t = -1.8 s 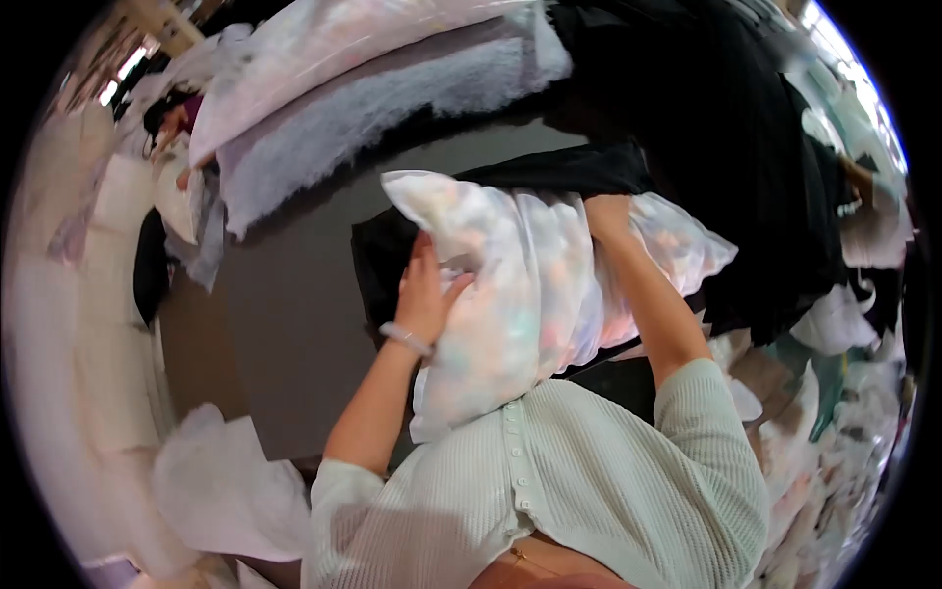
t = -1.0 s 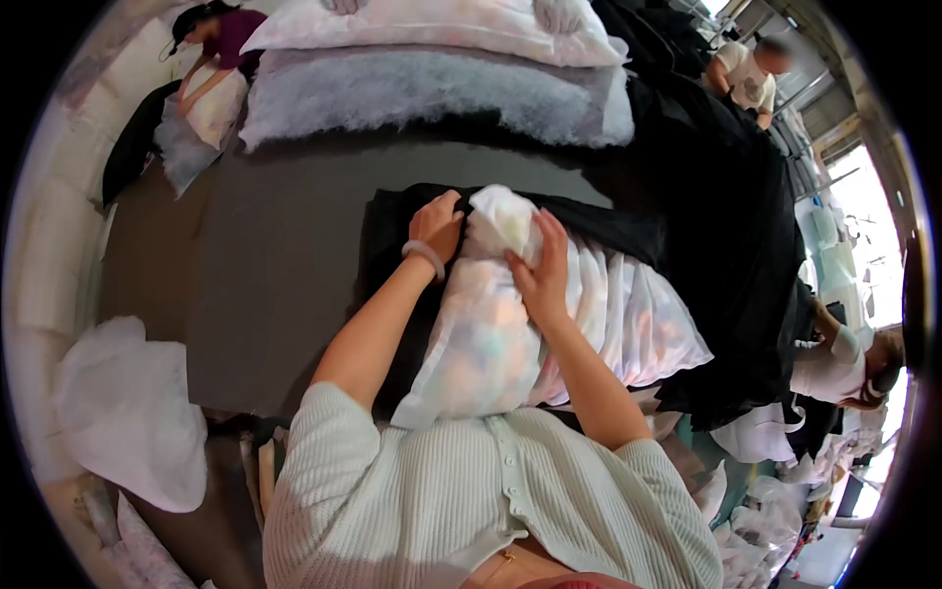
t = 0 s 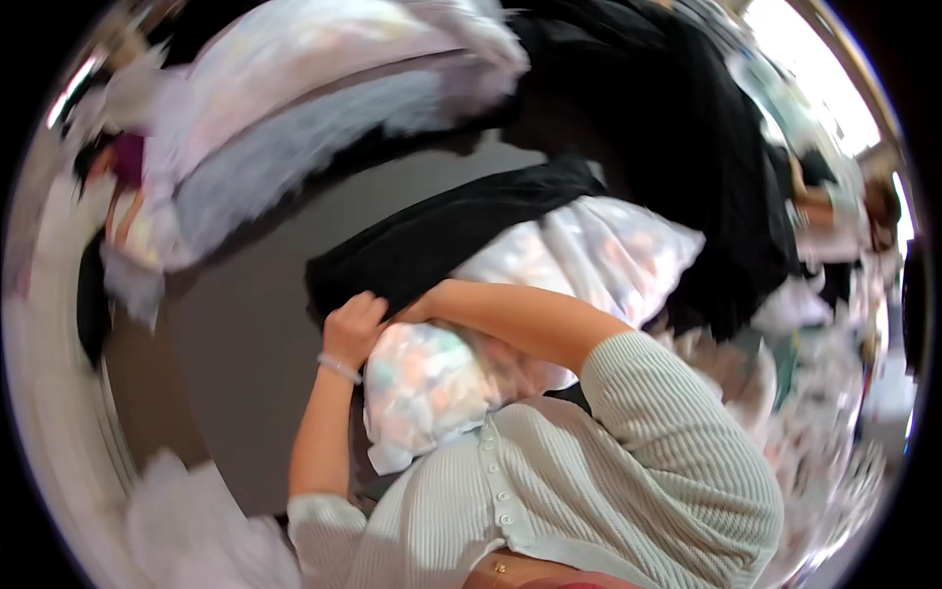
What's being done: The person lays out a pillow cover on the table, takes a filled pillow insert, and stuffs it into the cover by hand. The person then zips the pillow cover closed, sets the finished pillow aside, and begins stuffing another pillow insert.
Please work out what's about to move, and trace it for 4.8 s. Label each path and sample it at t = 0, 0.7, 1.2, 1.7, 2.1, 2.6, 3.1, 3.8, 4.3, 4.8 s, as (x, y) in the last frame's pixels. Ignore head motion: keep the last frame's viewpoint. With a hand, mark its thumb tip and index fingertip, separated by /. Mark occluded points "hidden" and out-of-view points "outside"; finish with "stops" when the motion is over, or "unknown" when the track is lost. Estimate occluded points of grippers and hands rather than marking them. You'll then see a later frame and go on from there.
white pillow insert with colorful foam filling: (523, 317) (547, 311) (634, 259) (590, 226) (535, 230) (487, 297) (507, 313) (521, 338) (481, 306) (447, 319)
black velvet zippered pillow cover: (449, 239) (550, 208) (628, 316) (569, 303) (563, 298) (606, 225) (585, 228) (526, 224) (585, 348) (592, 361)
left hand: (398, 317)/(380, 311) (464, 283)/(441, 275) (647, 279)/(669, 234) (586, 197)/(578, 164) (524, 176)/(524, 155) (570, 297)/(571, 296) (613, 300)/(615, 300) (534, 457)/(536, 464) (549, 332)/(541, 313) (570, 387)/(550, 391)
right hand: (390, 324)/(385, 315) (689, 250)/(685, 239) (664, 256)/(641, 248) (571, 271)/(565, 258) (565, 268)/(570, 252) (622, 305)/(623, 295) (634, 304)/(627, 299) (629, 314)/(627, 287) (582, 265)/(579, 248) (579, 303)/(571, 294)

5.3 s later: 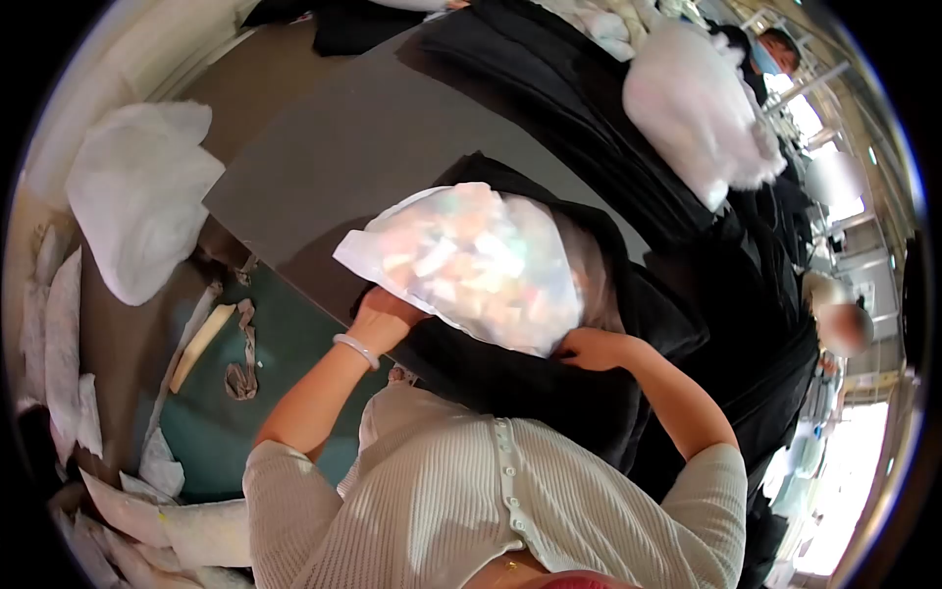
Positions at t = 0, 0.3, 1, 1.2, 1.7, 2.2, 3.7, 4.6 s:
white pillow insert with colorful foam filling: (471, 268) (488, 277) (550, 312) (536, 310) (553, 271) (536, 325) (582, 367) (582, 367)
black velvet zippered pillow cover: (515, 375) (498, 370) (458, 183) (470, 174) (535, 279) (573, 306) (527, 285) (508, 289)
left hand: (428, 312)/(430, 274) (466, 308)/(482, 265) (492, 330)/(464, 291) (486, 304)/(454, 273) (489, 296)/(472, 256) (509, 280)/(489, 265) (436, 244)/(426, 233) (442, 218)/(437, 215)
right hand: (557, 363)/(552, 362) (453, 230)/(435, 197) (454, 324)/(455, 309) (450, 313)/(451, 301) (483, 290)/(471, 275) (488, 335)/(476, 302) (488, 248)/(492, 251) (482, 258)/(490, 244)

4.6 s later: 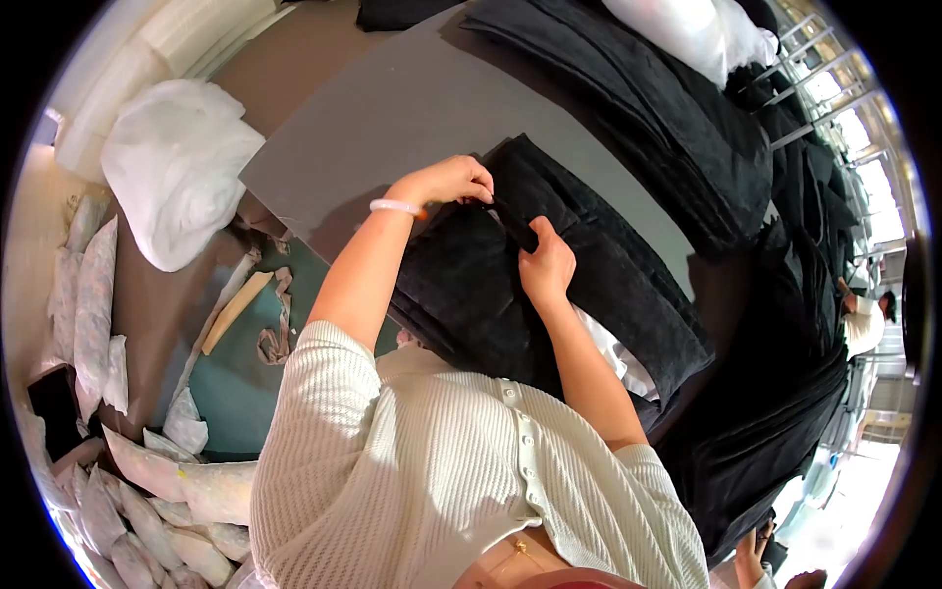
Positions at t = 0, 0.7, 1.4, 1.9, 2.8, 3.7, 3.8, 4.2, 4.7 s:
black velvet zippered pillow cover: (545, 280) (545, 276) (559, 281) (570, 287) (591, 303) (596, 314) (593, 317) (604, 339) (621, 352)
left hand: (481, 202)/(477, 198) (473, 215)/(457, 215) (466, 206)/(460, 205) (515, 243)/(511, 239) (559, 323)/(570, 308) (537, 266)/(532, 253) (535, 256)/(527, 243) (585, 314)/(583, 307) (617, 341)/(613, 337)
right hand: (520, 245)/(530, 232) (517, 245)/(531, 230) (518, 240)/(533, 230) (531, 247)/(540, 234) (620, 287)/(624, 282) (602, 318)/(603, 318) (601, 319)/(603, 320) (605, 321)/(609, 320) (630, 375)/(646, 369)

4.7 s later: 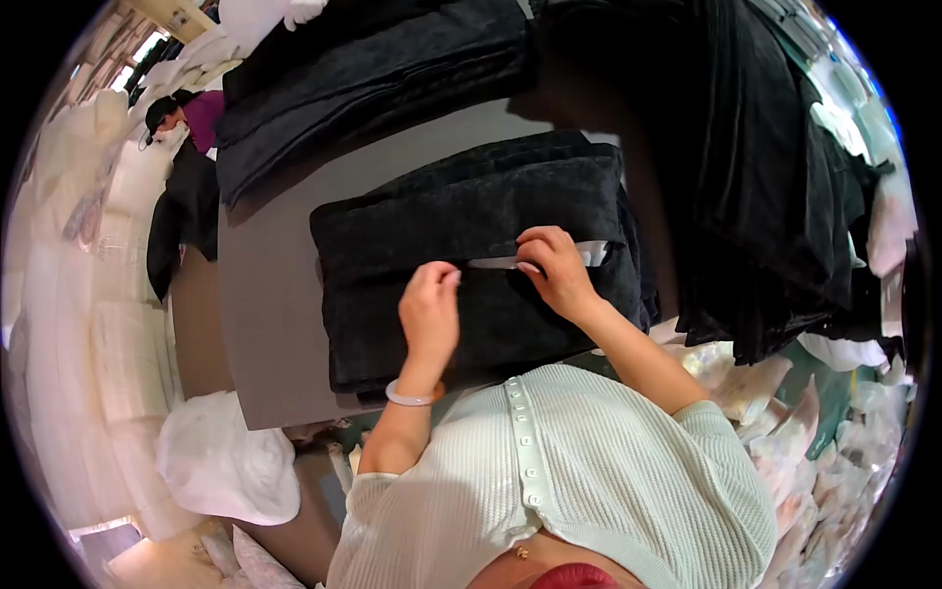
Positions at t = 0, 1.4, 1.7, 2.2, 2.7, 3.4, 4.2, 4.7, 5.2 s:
black velvet zippered pillow cover: (478, 272) (528, 263) (532, 259) (462, 264) (502, 266) (546, 263) (560, 257) (564, 260) (548, 258)
left hand: (459, 274)/(456, 275) (506, 244)/(505, 222) (501, 246)/(493, 246) (412, 277)/(416, 252) (524, 249)/(536, 223) (612, 213)/(603, 208) (597, 246)/(615, 232) (600, 238)/(605, 228) (591, 224)/(600, 198)
right hand: (520, 268)/(515, 254) (572, 250)/(584, 251) (622, 251)/(630, 256) (616, 246)/(619, 233) (618, 243)/(626, 242) (608, 242)/(613, 242) (611, 249)/(610, 246) (618, 245)/(625, 238) (623, 228)/(625, 227)

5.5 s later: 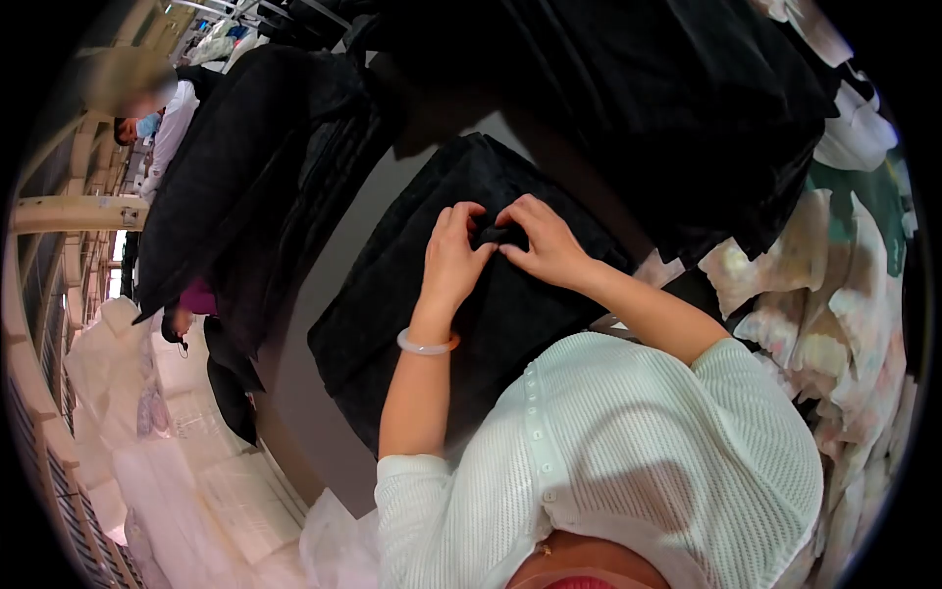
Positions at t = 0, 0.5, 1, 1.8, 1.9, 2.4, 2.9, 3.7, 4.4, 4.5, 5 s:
black velvet zippered pillow cover: (459, 287) (454, 292) (454, 297) (460, 295) (459, 294) (459, 302) (462, 298) (457, 289) (428, 318) (430, 322) (413, 326)
right hand: (506, 242)/(508, 223) (503, 244)/(509, 221) (518, 220)/(512, 210) (503, 234)/(504, 226) (504, 231)/(507, 223) (515, 223)/(514, 219) (528, 217)/(515, 211) (503, 234)/(506, 222) (505, 239)/(511, 223) (507, 240)/(512, 225) (509, 239)/(517, 241)

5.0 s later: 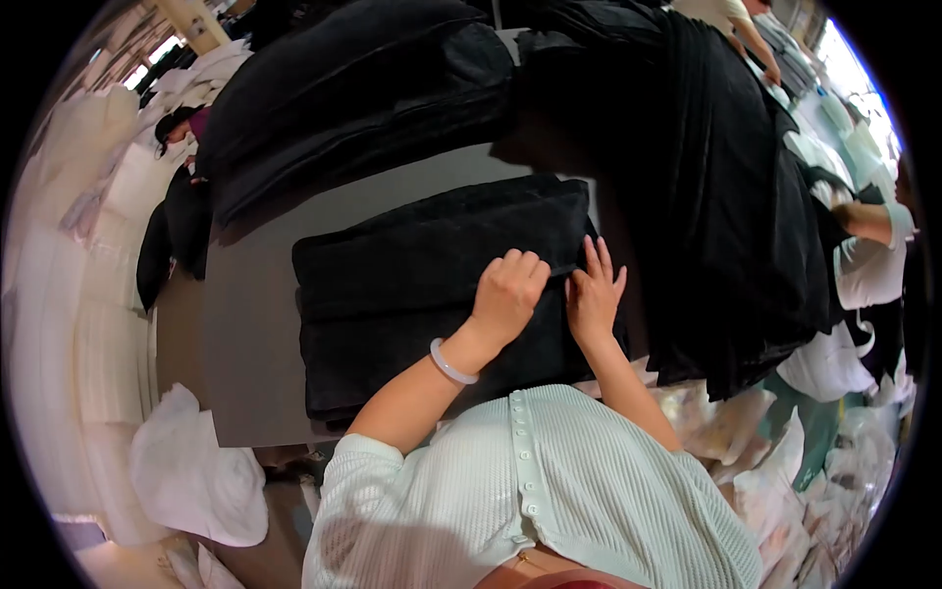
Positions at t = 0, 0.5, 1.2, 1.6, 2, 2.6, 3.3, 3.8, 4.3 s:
black velvet zippered pillow cover: (449, 294) (427, 310) (465, 297) (460, 300) (387, 238) (381, 323) (402, 312) (394, 329) (232, 344)
left hand: (538, 279)/(536, 279) (532, 279)/(531, 278) (507, 346)/(516, 290) (314, 322)/(296, 319) (224, 357)/(244, 338) (265, 397)/(278, 405) (375, 322)/(353, 286) (310, 350)/(270, 341) (206, 435)/(210, 433)
right hand: (569, 279)/(574, 284) (573, 279)/(573, 280) (575, 300)/(582, 299) (603, 298)/(600, 281) (625, 215)/(622, 196) (555, 270)/(561, 282) (434, 310)/(429, 264) (509, 276)/(525, 239) (291, 244)/(291, 196)

